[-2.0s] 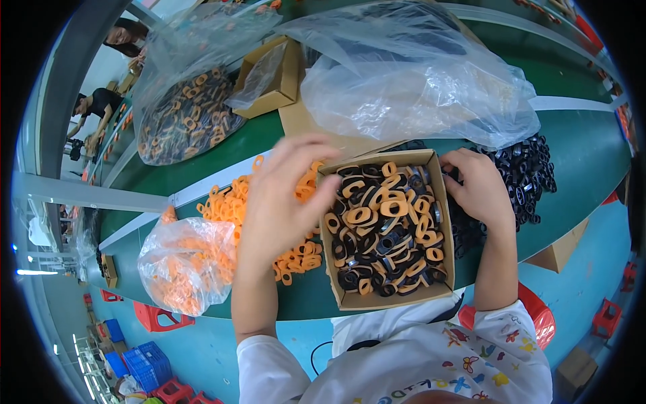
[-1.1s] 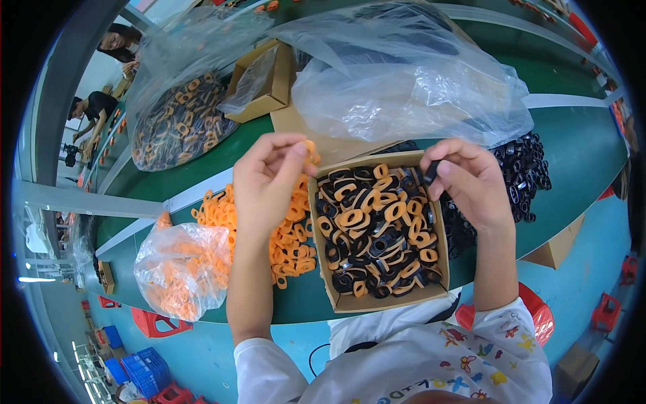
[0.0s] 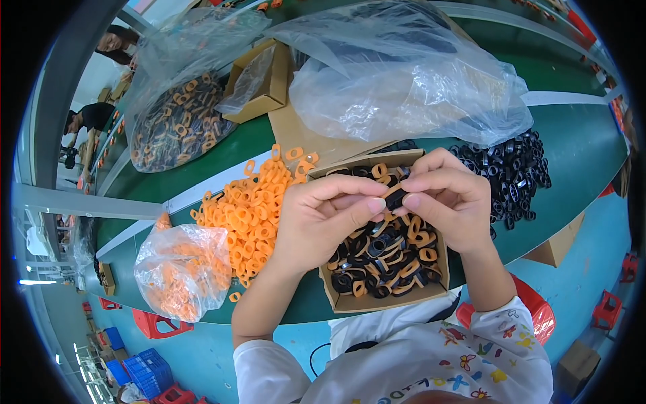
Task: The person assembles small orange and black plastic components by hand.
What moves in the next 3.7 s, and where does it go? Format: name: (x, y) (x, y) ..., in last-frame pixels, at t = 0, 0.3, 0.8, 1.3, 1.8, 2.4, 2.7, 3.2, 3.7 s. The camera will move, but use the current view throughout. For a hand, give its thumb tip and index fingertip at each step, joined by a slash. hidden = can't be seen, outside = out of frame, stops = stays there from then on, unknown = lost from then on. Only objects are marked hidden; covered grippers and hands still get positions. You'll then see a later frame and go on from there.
orange oval plastic cover: (393, 189) (395, 187) (396, 195) (380, 204) (382, 209) stops
orange oval plastic cover: hidden hidden hidden hidden hidden (309, 150) (372, 182) (379, 180) (387, 173)
black oval plastic base: hidden hidden hidden hidden (456, 161) (424, 172) (415, 181) (396, 179) (395, 178)
left hand: (375, 210)/(379, 190) (383, 215)/(387, 188) (374, 209)/(375, 194) (372, 216)/(382, 174) (285, 160)/(280, 141) (309, 152)/(302, 145) (366, 201)/(369, 171) (380, 203)/(375, 166) (381, 202)/(384, 174)
right hand: (409, 202)/(406, 187) (406, 200)/(405, 181) (408, 209)/(409, 192) (455, 162)/(454, 142) (456, 164)/(451, 146) (436, 165)/(422, 145) (428, 180)/(420, 157) (408, 195)/(407, 173) (405, 195)/(403, 171)

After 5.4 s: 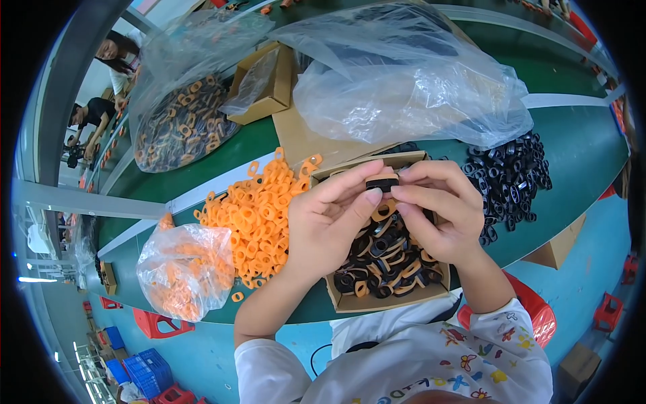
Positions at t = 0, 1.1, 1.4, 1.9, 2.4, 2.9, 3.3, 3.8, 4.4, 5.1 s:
orange oval plastic cover: (382, 177) (379, 178) (381, 179) (382, 196) (383, 213) stops
orange oval plastic cover: hidden hidden hidden hidden hidden (280, 148) (361, 184) (379, 188) (384, 202) (387, 200)
black oval plastic base: hidden hidden hidden hidden (437, 146) (435, 155) (414, 186) (409, 176) (396, 203) (394, 202)
left hand: (374, 197)/(377, 159) (369, 199)/(371, 177) (368, 197)/(366, 172) (381, 221)/(378, 203) (276, 152)/(272, 140) (275, 148)/(276, 139) (355, 184)/(356, 164) (375, 207)/(367, 166) (369, 200)/(376, 184) (379, 215)/(385, 185)
right hand: (404, 200)/(397, 186) (444, 173)/(438, 151) (447, 171)/(441, 146) (443, 163)/(443, 148) (439, 157)/(442, 144) (436, 167)/(434, 144) (416, 198)/(414, 171) (422, 196)/(413, 173) (405, 210)/(398, 183) (405, 204)/(394, 185)

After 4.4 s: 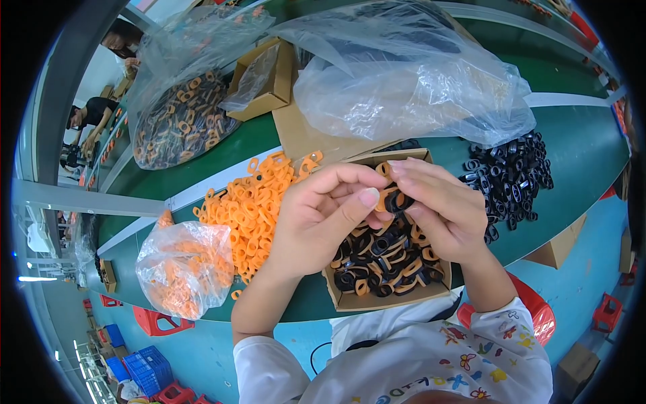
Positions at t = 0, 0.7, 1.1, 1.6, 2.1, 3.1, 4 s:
orange oval plastic cover: (386, 199) (389, 197) (391, 196) (404, 199) (381, 183) (385, 210) (385, 210)
left hand: (371, 197)/(378, 181) (381, 213)/(387, 183) (383, 219)/(382, 189) (386, 214)/(388, 197) (375, 198)/(373, 173) (273, 161)/(268, 154) (371, 201)/(371, 174)
right hand: (408, 208)/(400, 181) (407, 202)/(396, 183) (412, 207)/(400, 186) (413, 212)/(409, 195) (448, 157)/(448, 142) (448, 149)/(450, 144) (420, 196)/(410, 173)

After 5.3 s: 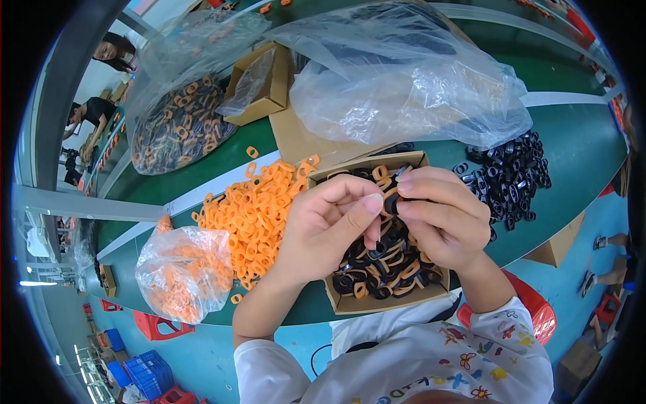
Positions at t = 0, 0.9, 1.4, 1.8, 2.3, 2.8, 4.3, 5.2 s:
orange oval plastic cover: (388, 199) (400, 208) (389, 196) (386, 203) (382, 217) (382, 217) hidden hidden
black oval plastic base: (394, 204) (402, 215) hidden hidden hidden hidden hidden hidden
orange oval plastic cover: (252, 153) (252, 153) (252, 153) (252, 153) (252, 153) hidden (378, 178) (395, 203)
black oval plastic base: hidden hidden hidden hidden hidden (432, 159) (409, 180) (406, 199)
left hand: (375, 204)/(381, 198) (394, 228)/(384, 213) (375, 202)/(374, 189) (375, 215)/(378, 185) (268, 161)/(261, 150) (255, 158)/(252, 156) (372, 201)/(366, 183) (384, 214)/(389, 190)
right hand: (404, 210)/(405, 205) (409, 222)/(408, 205) (462, 146)/(471, 134) (453, 148)/(461, 137) (441, 153)/(442, 144) (440, 164)/(431, 146) (425, 188)/(410, 164) (417, 205)/(415, 186)

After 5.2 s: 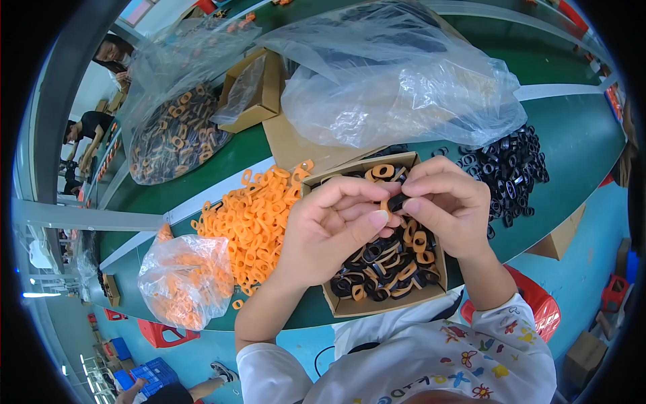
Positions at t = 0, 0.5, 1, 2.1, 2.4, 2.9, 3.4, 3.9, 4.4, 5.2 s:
orange oval plastic cover: (385, 207) (390, 202) (393, 202) (373, 208) (364, 209) hidden hidden hidden hidden hidden
orange oval plastic cover: hidden hidden hidden hidden hidden hidden hidden (304, 176) (339, 199) (373, 204)
black oval plastic base: hidden hidden hidden hidden hidden hidden hidden (424, 166) (403, 200) (400, 200)
left hand: (376, 218)/(381, 194) (375, 217)/(383, 193) (381, 232)/(379, 205) (366, 220)/(369, 188) (347, 223)/(349, 188) (296, 190)/(290, 184) (293, 190)/(292, 186) (297, 182)/(299, 170) (336, 206)/(337, 176) (367, 211)/(370, 181)
right hand: (410, 207)/(406, 189) (407, 215)/(405, 201) (400, 212)/(405, 184) (440, 172)/(440, 154) (442, 164)/(440, 149) (442, 159)/(440, 145) (445, 155)/(446, 140) (430, 162)/(418, 145) (418, 195)/(399, 175) (413, 197)/(396, 180)

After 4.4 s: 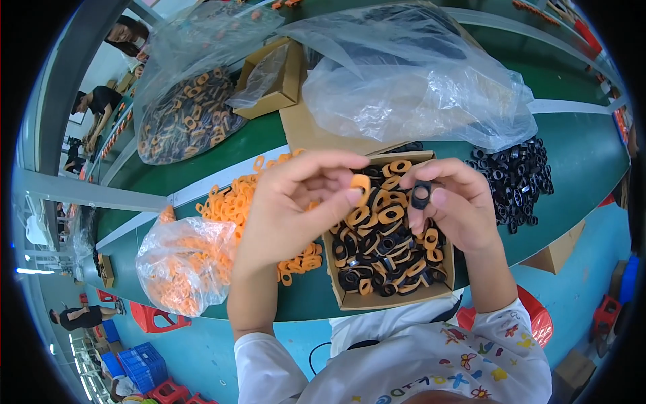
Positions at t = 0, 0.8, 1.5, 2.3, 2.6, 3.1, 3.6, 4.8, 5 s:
orange oval plastic cover: (359, 189) (391, 197) (398, 196) (398, 195) (402, 189) (393, 189) (390, 209) (392, 215) (392, 215)
black oval plastic base: (421, 195) (417, 195) (418, 200) (404, 198) (403, 197) hidden hidden hidden hidden
orange oval plastic cover: hidden hidden hidden hidden hidden hidden hidden (326, 155) (341, 163)
left hand: (356, 195)/(359, 165) (386, 202)/(390, 173) (393, 207)/(395, 172) (396, 217)/(398, 184) (391, 208)/(388, 183) (380, 204)/(378, 190) (375, 218)/(380, 200) (329, 175)/(326, 164) (328, 171)/(324, 162)
right hand: (435, 191)/(418, 170) (429, 194)/(415, 175) (427, 202)/(414, 179) (415, 203)/(412, 188) (410, 211)/(411, 203) (464, 147)/(469, 137) (448, 153)/(450, 141) (457, 163)/(434, 156) (453, 167)/(438, 156)

